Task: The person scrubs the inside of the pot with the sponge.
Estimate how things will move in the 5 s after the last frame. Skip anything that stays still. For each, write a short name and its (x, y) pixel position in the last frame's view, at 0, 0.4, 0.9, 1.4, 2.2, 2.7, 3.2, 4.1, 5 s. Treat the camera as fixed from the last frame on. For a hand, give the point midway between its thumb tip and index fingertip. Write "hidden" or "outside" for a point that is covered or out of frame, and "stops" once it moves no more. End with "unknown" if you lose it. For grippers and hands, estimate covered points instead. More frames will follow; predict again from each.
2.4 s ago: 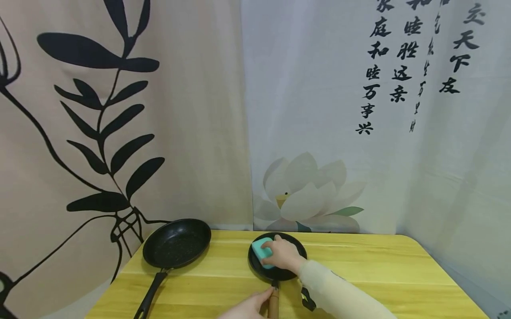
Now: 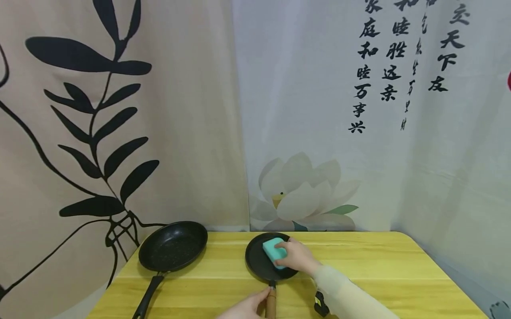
turquoise sponge: (275, 253) (280, 249) (289, 241) (295, 239) (295, 240) (303, 238) (326, 236) (358, 234) (349, 229)
flat black pan with wooden handle: (272, 258) (273, 258) (274, 257) (274, 256) (274, 258) (279, 257) (299, 255) (327, 252) (328, 253)
left hand: (268, 299) (268, 299) (268, 300) (268, 300) (268, 301) (275, 300) (296, 301) (335, 297) (318, 279)
right hand: (270, 254) (274, 245) (287, 235) (294, 235) (295, 236) (304, 235) (328, 234) (359, 234) (351, 228)

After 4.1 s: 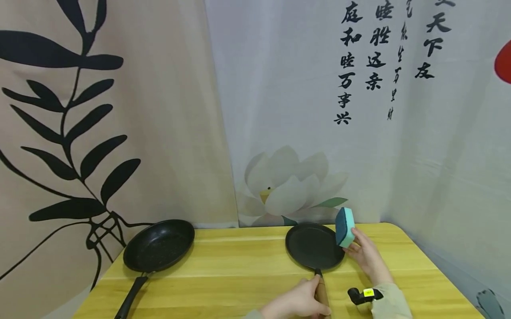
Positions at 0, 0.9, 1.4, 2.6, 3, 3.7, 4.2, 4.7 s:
turquoise sponge: (345, 228) (335, 223) (295, 224) (234, 230) (221, 233) (196, 239) (195, 241) (202, 241)
deep black frying pan with black handle: (159, 245) (159, 245) (159, 245) (159, 245) (159, 245) (158, 245) (159, 245) (170, 245)
left hand: (321, 291) (302, 276) (249, 279) (136, 257) (128, 267) (130, 284) (133, 286) (144, 285)
right hand: (346, 228) (337, 222) (296, 221) (232, 227) (218, 232) (195, 241) (192, 243) (200, 244)

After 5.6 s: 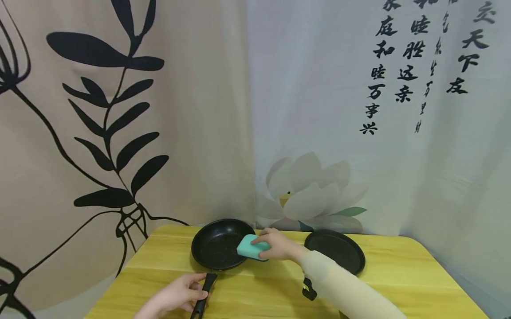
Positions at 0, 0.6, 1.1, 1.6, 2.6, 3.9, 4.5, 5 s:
turquoise sponge: (253, 247) (276, 250) (287, 249) (286, 248) (283, 250) (278, 253) (278, 256) (275, 260)
deep black frying pan with black handle: (224, 245) (250, 248) (260, 247) stops
left hand: (203, 285) (233, 290) (249, 289) (249, 289) (256, 283) (253, 278) (256, 279) (254, 283)
right hand: (250, 249) (274, 251) (285, 250) (284, 249) (281, 248) (274, 250) (272, 252) (267, 256)

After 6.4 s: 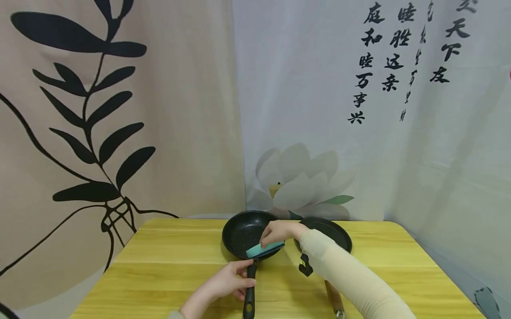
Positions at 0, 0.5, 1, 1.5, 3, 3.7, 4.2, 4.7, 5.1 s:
turquoise sponge: (264, 250) (263, 251) (258, 251) (252, 249) (243, 245) (238, 240) (237, 236) (240, 230) (243, 225)
right hand: (255, 246) (254, 247) (249, 247) (243, 245) (234, 241) (230, 234) (229, 231) (234, 226) (240, 219)

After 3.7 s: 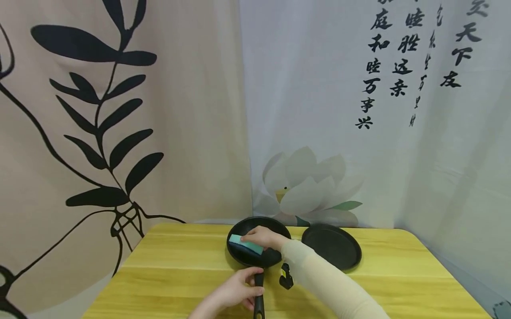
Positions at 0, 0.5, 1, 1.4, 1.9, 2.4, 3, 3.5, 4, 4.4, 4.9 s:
turquoise sponge: (245, 245) (244, 241) (247, 235) (250, 230) (256, 227) (263, 231) (271, 238) (275, 242) (276, 243) (278, 246) (280, 249)
right hand: (237, 240) (236, 236) (240, 231) (246, 224) (253, 224) (259, 230) (268, 238) (270, 240) (271, 243) (273, 245) (274, 247)

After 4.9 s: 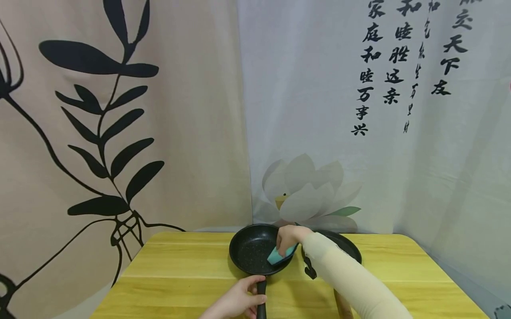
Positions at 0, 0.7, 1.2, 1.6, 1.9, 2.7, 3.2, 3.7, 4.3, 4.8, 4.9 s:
turquoise sponge: (280, 255) (280, 258) (279, 259) (278, 261) (276, 261) (270, 263) (262, 261) (255, 260) (249, 254) (245, 250) (245, 250)
right hand: (274, 253) (274, 257) (273, 259) (270, 259) (268, 259) (261, 260) (253, 259) (247, 257) (240, 253) stops

